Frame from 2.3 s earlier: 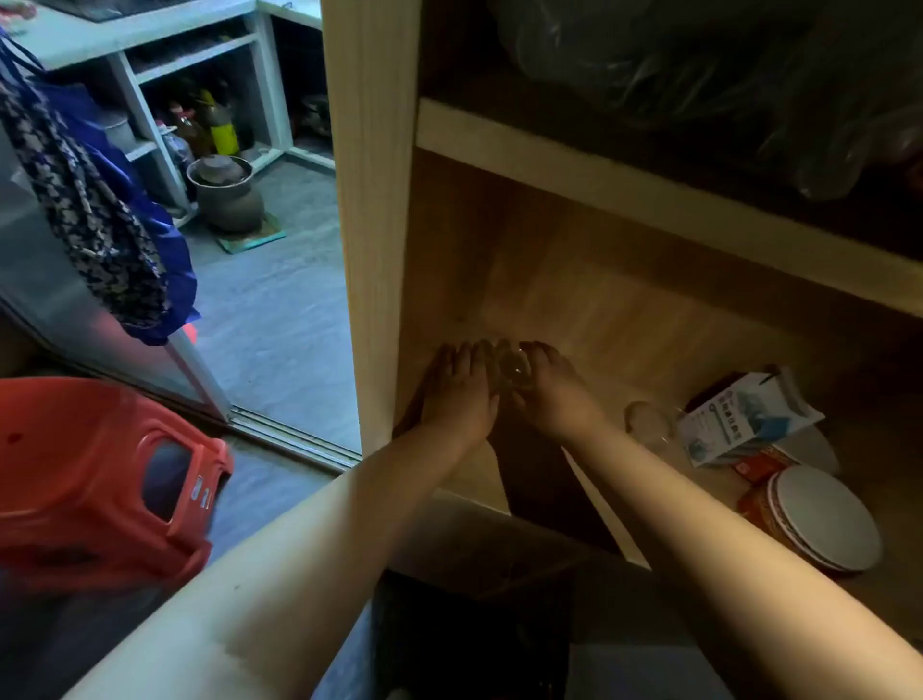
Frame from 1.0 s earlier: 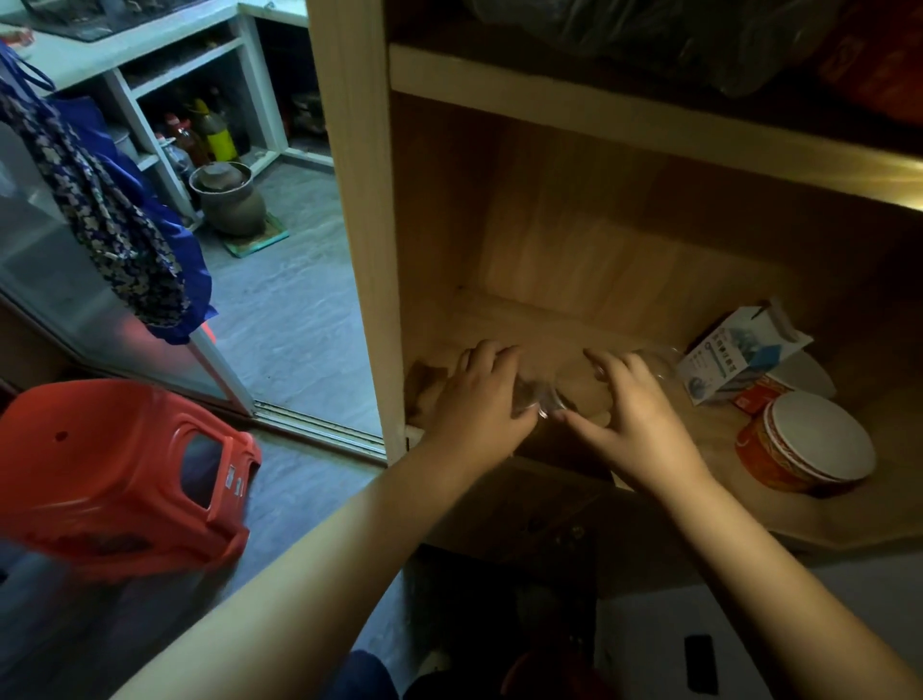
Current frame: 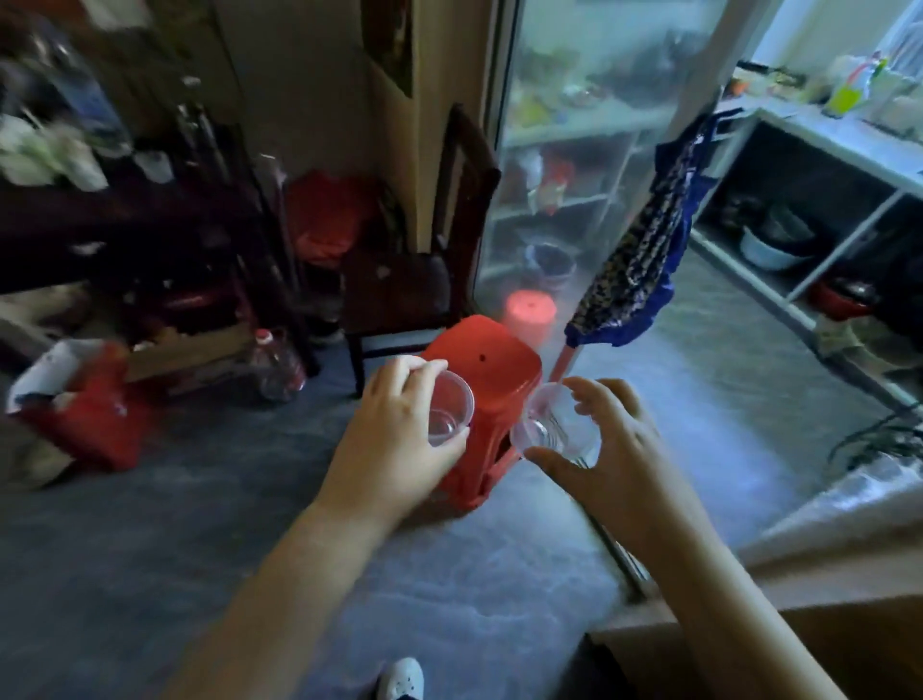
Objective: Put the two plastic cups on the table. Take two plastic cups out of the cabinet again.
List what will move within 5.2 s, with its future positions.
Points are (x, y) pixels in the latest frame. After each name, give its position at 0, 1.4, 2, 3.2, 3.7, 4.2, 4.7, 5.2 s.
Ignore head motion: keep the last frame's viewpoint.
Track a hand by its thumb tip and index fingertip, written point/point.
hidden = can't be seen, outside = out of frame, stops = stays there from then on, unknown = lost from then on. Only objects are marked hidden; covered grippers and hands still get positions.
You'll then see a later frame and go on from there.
clear plastic cup: (446, 407) (128, 150) (126, 118) (185, 161) (179, 162) (179, 162) hidden hidden
clear plastic cup: (555, 426) (214, 139) (181, 121) (207, 157) (201, 150) (201, 150) hidden hidden
left hand: (462, 431)/(444, 365) (150, 164)/(117, 125) (139, 134)/(120, 100) (191, 171)/(182, 150) (170, 131)/(156, 112) (184, 49)/(194, 43) (312, 101)/(354, 85) (649, 375)/(748, 332)
right hand: (527, 453)/(555, 385) (204, 152)/(216, 119) (176, 133)/(183, 101) (203, 166)/(209, 144) (199, 129)/(215, 114) (215, 69)/(243, 61) (346, 141)/(386, 115) (717, 519)/(893, 608)

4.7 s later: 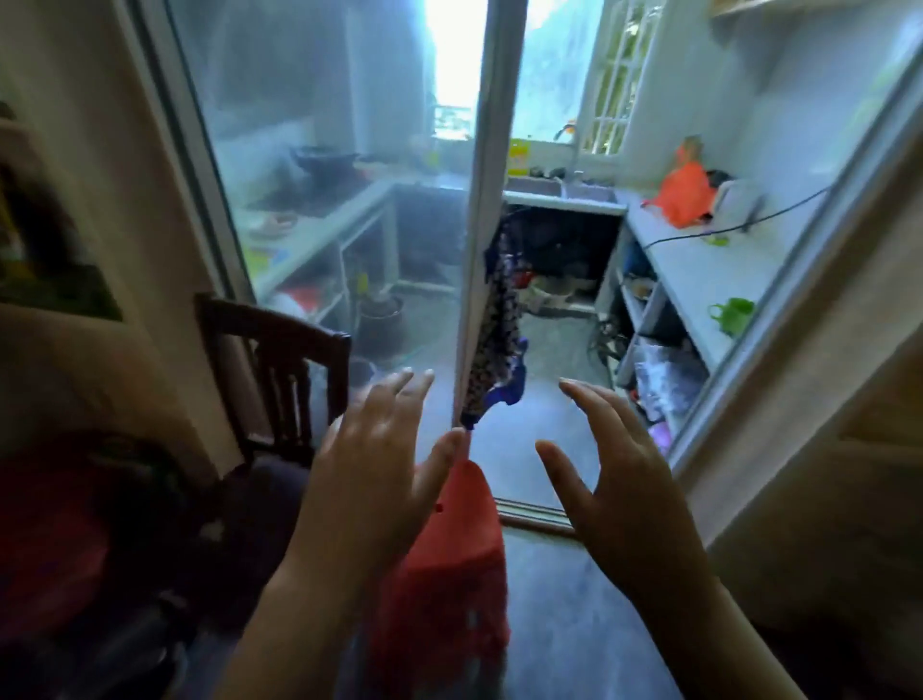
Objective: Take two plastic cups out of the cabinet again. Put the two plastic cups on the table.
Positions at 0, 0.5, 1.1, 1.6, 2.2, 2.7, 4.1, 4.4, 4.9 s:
clear plastic cup: hidden outside outside outside outside outside outside outside (791, 505)
clear plastic cup: hidden outside outside outside outside outside outside outside (829, 456)
left hand: (459, 430)/(431, 371) outside outside outside outside outside outside outside (904, 516)/(832, 471)
right hand: (540, 440)/(559, 383) outside outside outside outside outside outside outside outside/(868, 427)

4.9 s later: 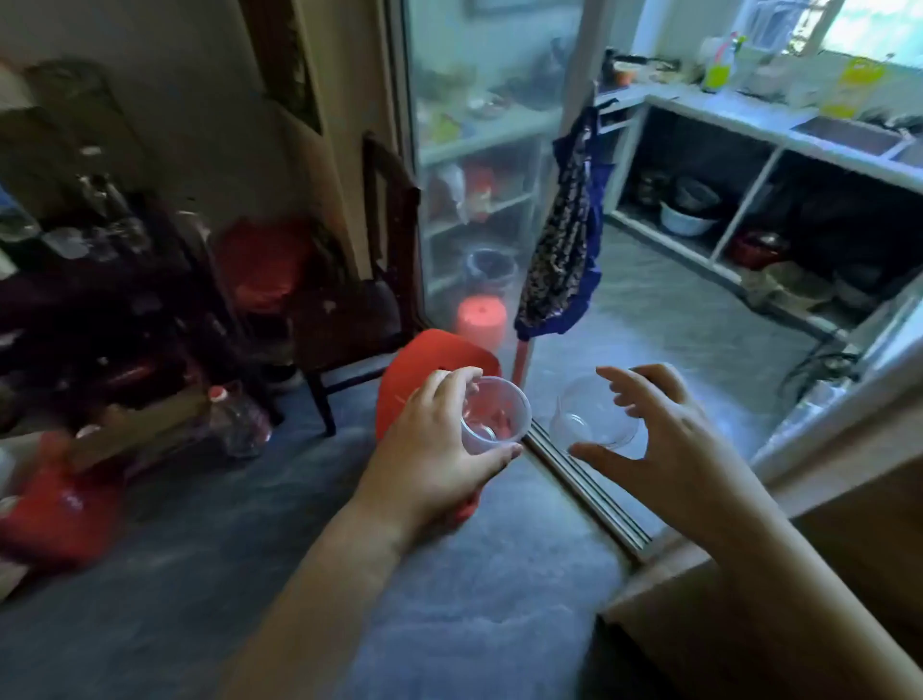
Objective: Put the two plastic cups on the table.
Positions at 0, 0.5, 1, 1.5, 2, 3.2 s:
clear plastic cup: (493, 414) (186, 393) (163, 239) (27, 226) (28, 218) (99, 250)
clear plastic cup: (593, 416) (276, 348) (226, 216) (95, 203) (81, 206) (135, 245)
left hand: (520, 449)/(489, 370) (203, 403)/(161, 356) (182, 238)/(131, 203) (42, 218)/outside (32, 208)/outside (104, 246)/(75, 230)
right hand: (569, 452)/(591, 373) (256, 387)/(249, 309) (201, 225)/(203, 184) (75, 212)/(57, 167) (54, 206)/(58, 175) (120, 244)/(120, 222)

